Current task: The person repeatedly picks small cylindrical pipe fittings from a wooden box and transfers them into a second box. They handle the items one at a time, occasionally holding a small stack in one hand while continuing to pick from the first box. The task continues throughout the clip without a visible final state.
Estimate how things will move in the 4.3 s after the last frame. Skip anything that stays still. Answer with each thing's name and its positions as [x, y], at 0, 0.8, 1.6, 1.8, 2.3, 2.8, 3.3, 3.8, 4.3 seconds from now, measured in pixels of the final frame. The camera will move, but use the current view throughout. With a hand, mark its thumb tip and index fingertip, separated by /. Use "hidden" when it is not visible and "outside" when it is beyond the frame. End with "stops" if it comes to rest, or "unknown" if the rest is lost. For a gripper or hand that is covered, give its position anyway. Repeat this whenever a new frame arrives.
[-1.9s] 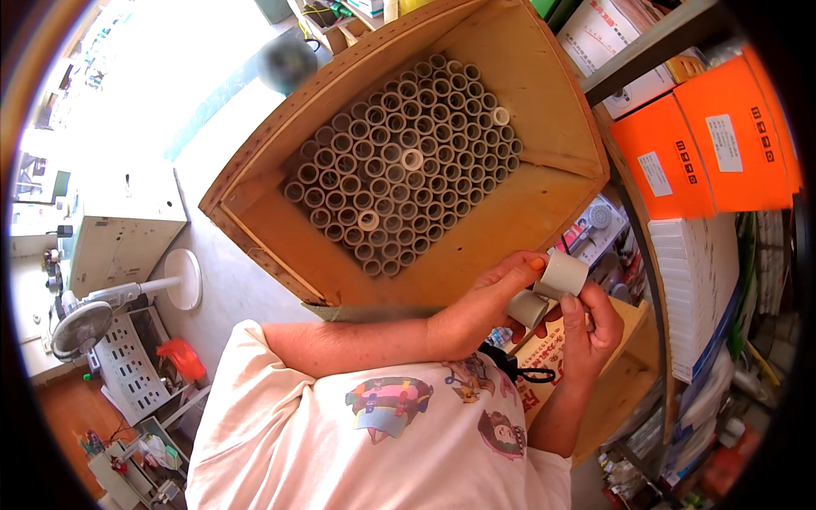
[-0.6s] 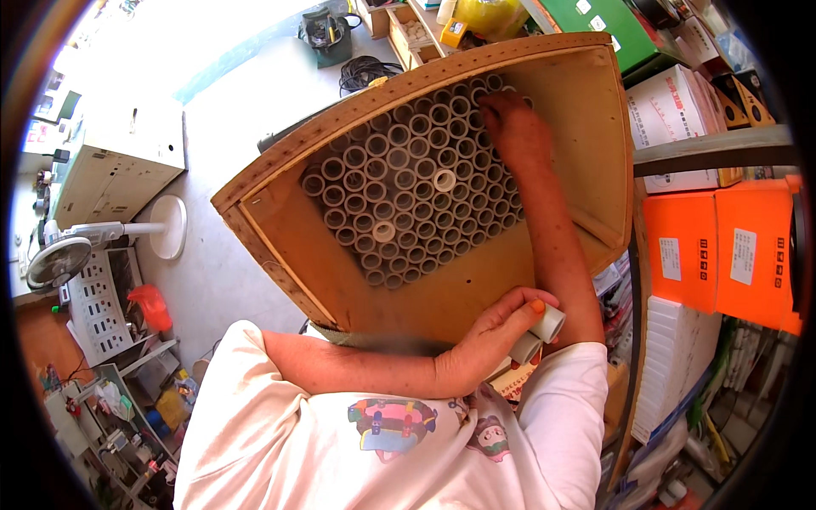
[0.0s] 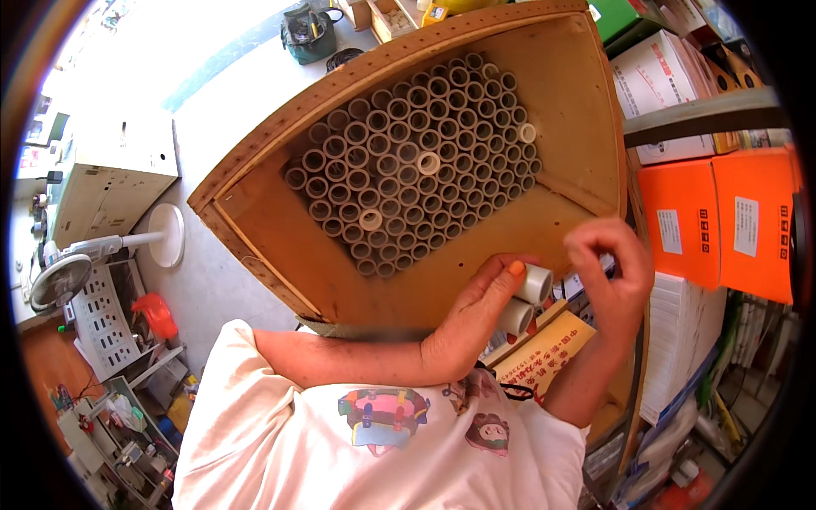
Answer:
short grey pipe fitting: [534, 283] [534, 115] hidden hidden hidden hidden hidden hidden hidden
short grey pipe fitting: [514, 315] [517, 321] [516, 309] [513, 303] [538, 240] [482, 55] [472, 56] stops
left hand: [515, 261]/[539, 263] [517, 265]/[544, 272] [511, 262]/[540, 264] [499, 254]/[532, 257] [491, 247]/[534, 255] [505, 255]/[540, 267] [514, 263]/[544, 275] [530, 281]/[559, 300] [542, 298]/[559, 318]
right hand: [563, 249]/[574, 233] [544, 129]/[553, 124] [522, 119]/[522, 113] [535, 252]/[537, 228] [548, 258]/[561, 215] [487, 66]/[502, 50] [480, 67]/[492, 52] [623, 291]/[634, 275] [577, 379]/[610, 371]

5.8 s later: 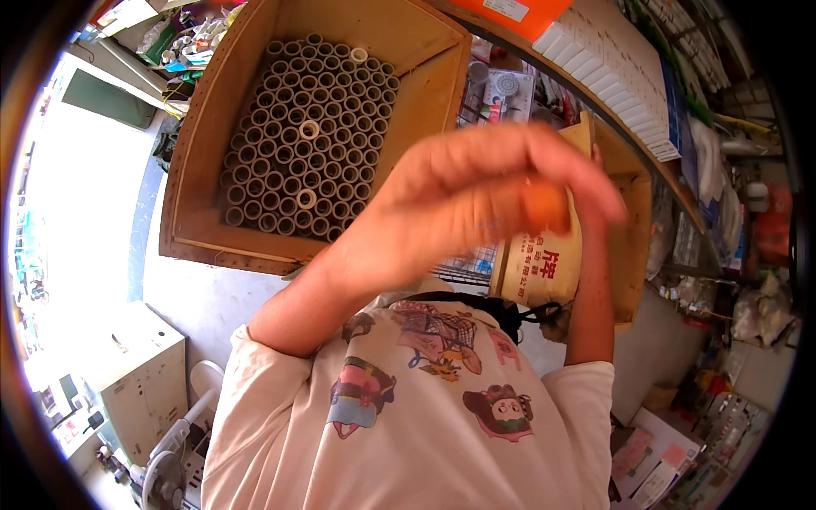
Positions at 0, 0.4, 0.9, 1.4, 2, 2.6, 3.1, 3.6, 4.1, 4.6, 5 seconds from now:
left hand: [543, 195]/[599, 192] outside outside outside outside/[634, 505] unknown
right hand: [580, 172]/[594, 143] [581, 172]/[595, 142] [593, 162]/[618, 134] unknown

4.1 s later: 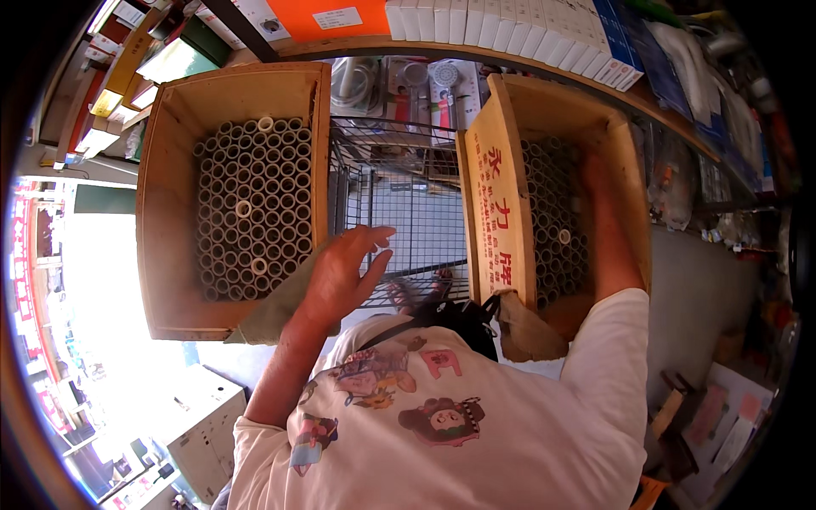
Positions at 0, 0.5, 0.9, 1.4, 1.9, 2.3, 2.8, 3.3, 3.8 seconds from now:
short grey pipe fitting: hidden hidden hidden hidden hidden hidden [596, 123] [336, 207] [246, 248]
short grey pipe fitting: hidden hidden hidden hidden hidden hidden [596, 140] [340, 236] [256, 275]
short grey pipe fitting: hidden hidden hidden hidden hidden hidden hidden [362, 246] [270, 283]
left hand: [384, 254]/[389, 233] [380, 255]/[389, 236] [386, 256]/[391, 239] [383, 254]/[389, 237] [385, 253]/[389, 237] [391, 253]/[392, 237] [399, 244]/[391, 219] [297, 223]/[345, 196] [235, 238]/[257, 224]
right hand: [583, 156]/[578, 140] [583, 159]/[579, 145] [571, 166]/[573, 160] [577, 163]/[578, 153] [562, 158]/[562, 142] [569, 161]/[565, 154] [609, 142]/[605, 125] [385, 226]/[349, 221] [268, 268]/[234, 274]

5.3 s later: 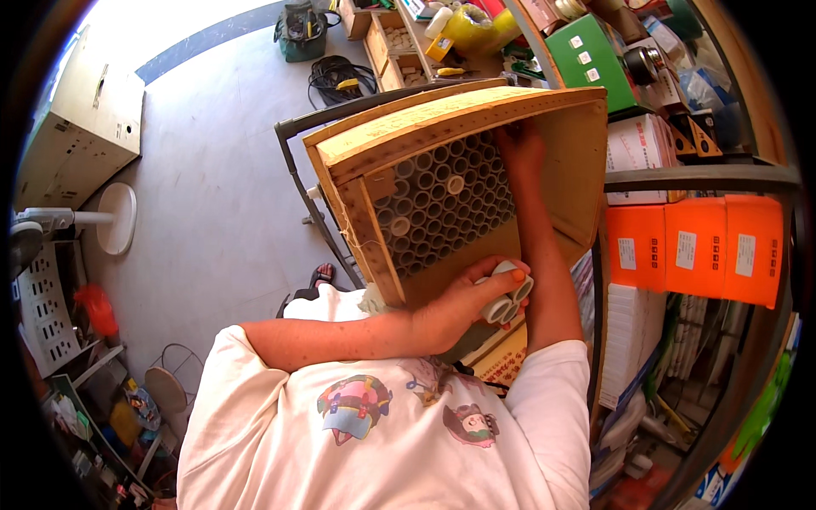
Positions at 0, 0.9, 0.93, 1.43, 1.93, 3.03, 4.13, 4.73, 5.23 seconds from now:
short grey pipe fitting: [518, 283] [518, 284] [518, 284] [518, 284] [520, 284] [513, 278] [509, 257] [516, 161] hidden
short grey pipe fitting: [496, 306] [496, 308] [496, 309] [497, 310] [498, 311] [494, 307] [492, 284] [495, 291] [501, 300]
short grey pipe fitting: [507, 314] [507, 316] [507, 317] [509, 317] [509, 318] [505, 313] [504, 298] [505, 302] [510, 309]
left hand: [517, 273]/[528, 275] [525, 280]/[531, 276] [524, 280]/[531, 276] [523, 280]/[530, 274] [526, 281]/[534, 277] [520, 274]/[528, 270] [490, 242]/[512, 257] [496, 251]/[513, 257] [506, 260]/[523, 263]
right hand: [495, 124]/[510, 112] [486, 111]/[505, 97] [487, 110]/[504, 98] [485, 112]/[501, 99] [484, 115]/[501, 107] [474, 100]/[489, 95] [515, 276]/[517, 240] [517, 177]/[532, 159] [472, 123]/[495, 111]

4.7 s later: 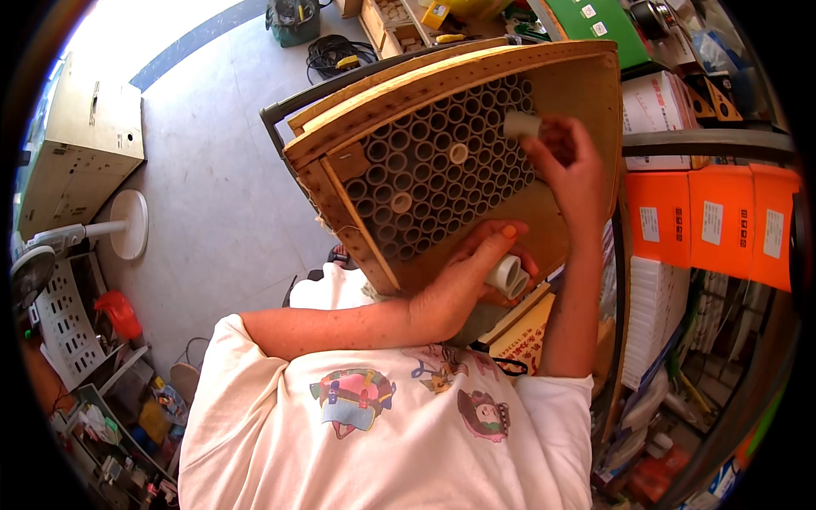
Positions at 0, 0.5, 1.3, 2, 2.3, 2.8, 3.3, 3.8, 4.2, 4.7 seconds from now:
short grey pipe fitting: [504, 272] [511, 282] [505, 274] [498, 260] [501, 258] [484, 100] hidden hidden hidden hidden
short grey pipe fitting: [515, 284] [521, 292] [518, 285] [513, 276] [514, 275] [508, 278] [510, 281] [506, 274] [504, 266] [504, 260]
left hand: [502, 228]/[523, 233] [514, 237]/[535, 240] [503, 228]/[529, 236] [488, 213]/[526, 230] [490, 214]/[529, 232] [492, 216]/[530, 240] [497, 224]/[530, 244] [490, 219]/[526, 236] [487, 215]/[523, 230] [485, 214]/[519, 224]
right hand: [524, 143]/[539, 122] [472, 88]/[496, 74] [461, 70]/[477, 61] [504, 298]/[526, 245] [511, 279]/[526, 241] [489, 117]/[506, 99] [452, 95]/[474, 82] [446, 82]/[459, 69] [523, 157]/[522, 148] [509, 284]/[525, 242]

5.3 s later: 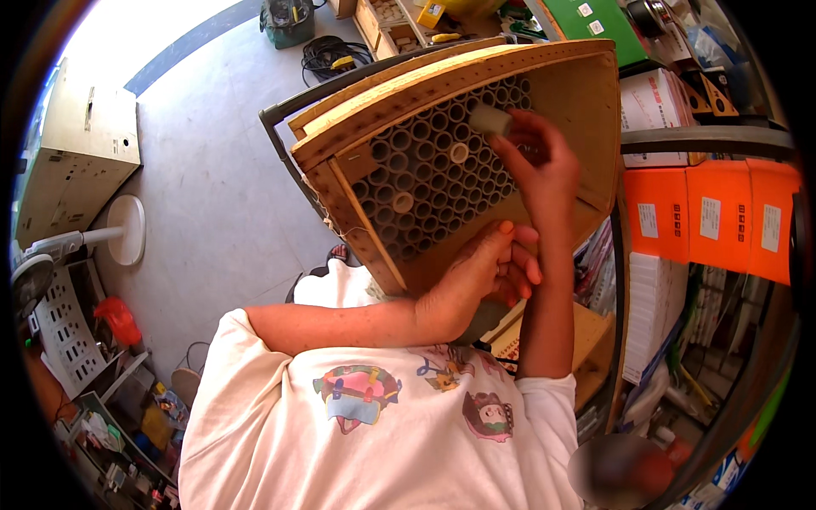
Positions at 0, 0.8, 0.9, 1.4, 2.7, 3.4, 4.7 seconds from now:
left hand: [499, 222]/[534, 246] [517, 233]/[544, 260] [517, 233]/[544, 260] [514, 233]/[540, 260] [506, 223]/[526, 240] [511, 229]/[530, 244] [512, 230]/[531, 248]
right hand: [495, 143]/[512, 115] [431, 95]/[446, 78] [433, 95]/[447, 79] [568, 185]/[575, 169] [517, 393]/[518, 390] [499, 394]/[501, 391] [504, 393]/[504, 390]

